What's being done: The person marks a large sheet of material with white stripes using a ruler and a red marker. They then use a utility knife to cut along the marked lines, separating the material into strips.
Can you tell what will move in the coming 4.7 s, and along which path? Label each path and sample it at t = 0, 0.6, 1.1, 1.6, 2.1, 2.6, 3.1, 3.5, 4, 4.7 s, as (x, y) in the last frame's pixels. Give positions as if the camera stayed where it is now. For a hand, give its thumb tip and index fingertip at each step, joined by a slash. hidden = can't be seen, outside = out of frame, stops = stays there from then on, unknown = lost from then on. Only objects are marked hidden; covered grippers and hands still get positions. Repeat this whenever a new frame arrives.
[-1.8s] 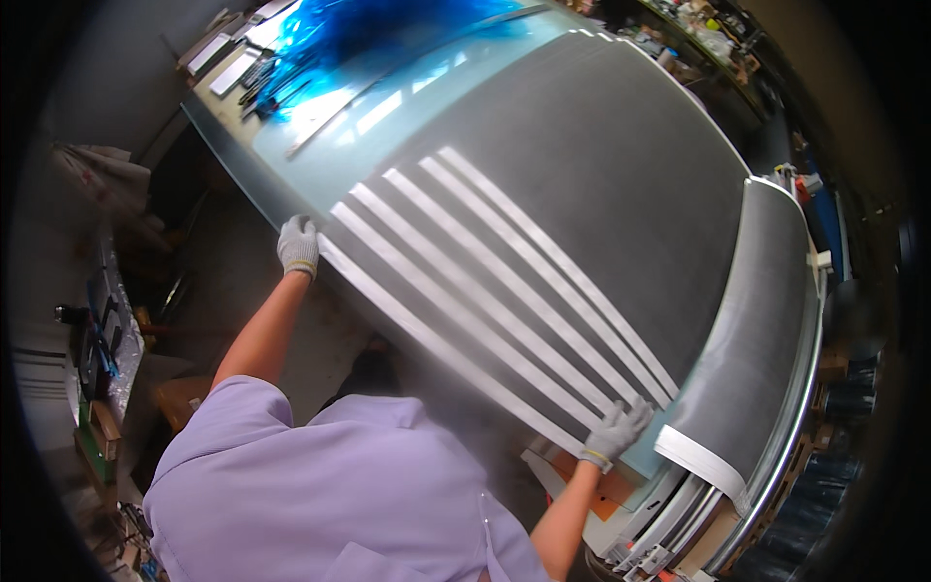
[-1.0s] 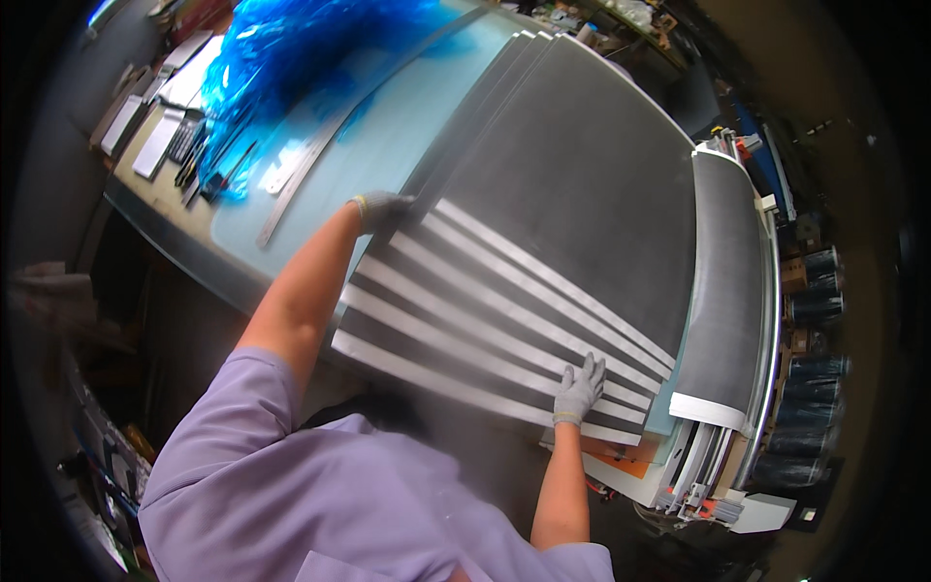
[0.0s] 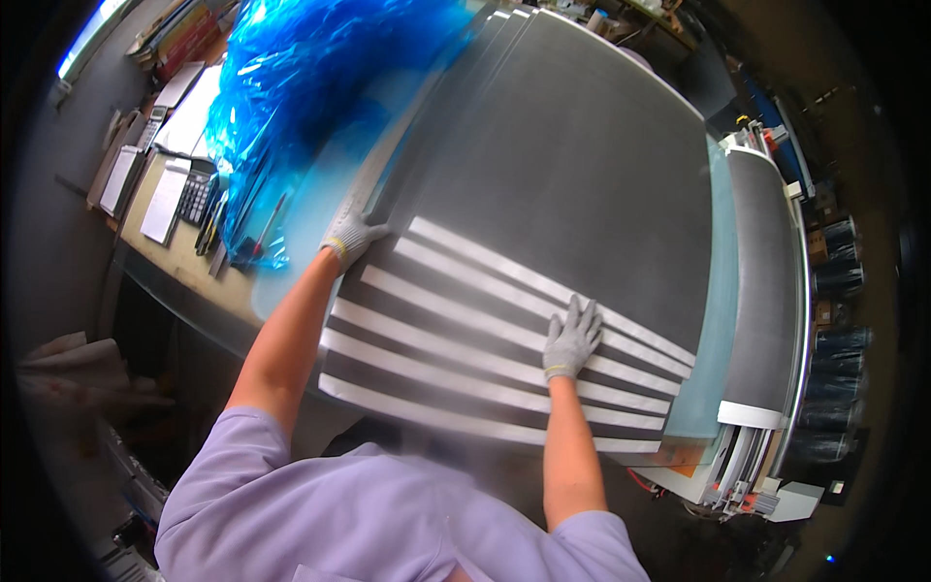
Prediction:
stack of gray sheets with white edge stripes: (535, 233) (541, 237) (555, 235) (553, 245) (554, 238) (539, 245) (579, 245) (581, 266) (576, 260) (579, 249)
left hand: (387, 227)/(378, 225) (414, 226)/(414, 232) (434, 219)/(425, 216) (420, 235)/(409, 238) (429, 222)/(414, 224) (373, 268)/(378, 266) (390, 237)/(392, 235) (381, 258)/(378, 262) (388, 273)/(376, 252) (409, 264)/(406, 233)
right hand: (556, 317)/(577, 296) (576, 318)/(597, 302) (572, 316)/(594, 303) (568, 314)/(592, 300) (582, 292)/(599, 278) (578, 326)/(593, 316) (600, 348)/(584, 351) (611, 357)/(606, 359) (615, 359)/(632, 360) (612, 318)/(639, 313)

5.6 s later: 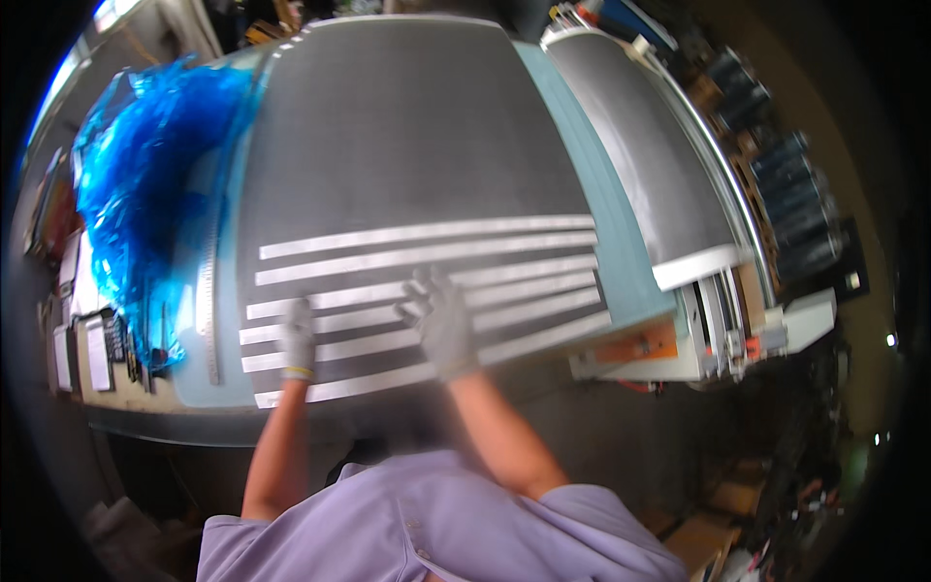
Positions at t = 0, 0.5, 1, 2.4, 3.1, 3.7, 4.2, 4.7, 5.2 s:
gray knit work glove: hidden hidden hidden (148, 417) (194, 370) (201, 383) (220, 362) (279, 346) (255, 343)
left hand: (309, 308)/(305, 294) (333, 290)/(349, 288) (177, 326)/(189, 319) (94, 345)/(101, 338) (153, 310)/(168, 311) (168, 321)/(183, 339) (188, 329)/(186, 313) (268, 361)/(269, 330) (266, 367)/(267, 334)
right hand: (460, 281)/(431, 266) (370, 299)/(354, 262) (211, 326)/(191, 298) (113, 383)/(111, 354) (171, 382)/(166, 356) (180, 394)/(171, 359) (230, 350)/(209, 339) (312, 335)/(298, 323) (283, 344)/(271, 333)

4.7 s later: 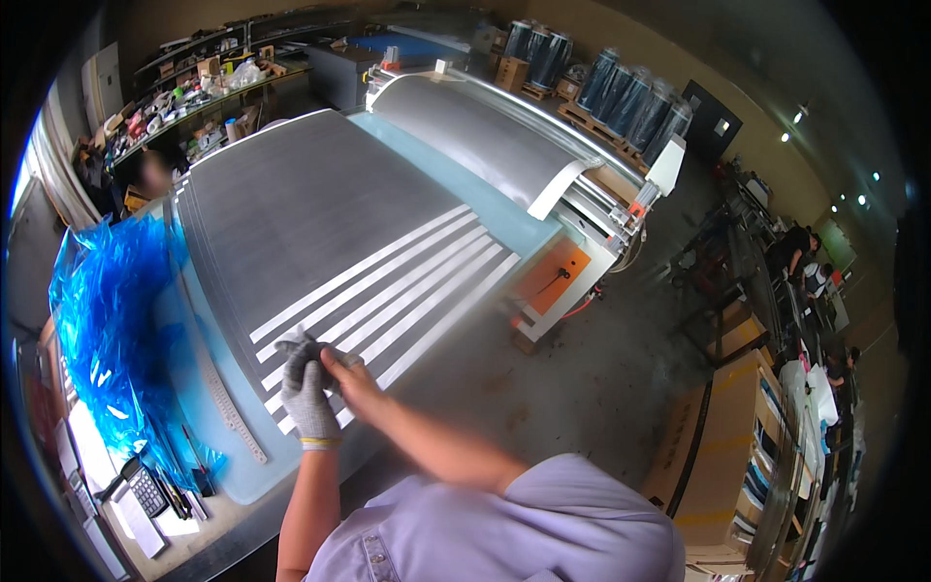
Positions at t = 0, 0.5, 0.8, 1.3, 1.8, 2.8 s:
gray knit work glove: (311, 361) (293, 367) (314, 372) (321, 356) (297, 400) (236, 523)
left hand: (310, 368)/(301, 347) (311, 372)/(300, 352) (339, 385)/(328, 359) (330, 393)/(322, 377) (316, 393)/(316, 398) (229, 520)/(233, 514)
right hand: (331, 339)/(315, 347) (314, 356)/(300, 359) (332, 350)/(312, 347) (339, 342)/(311, 349) (302, 383)/(288, 395) (265, 518)/(261, 517)

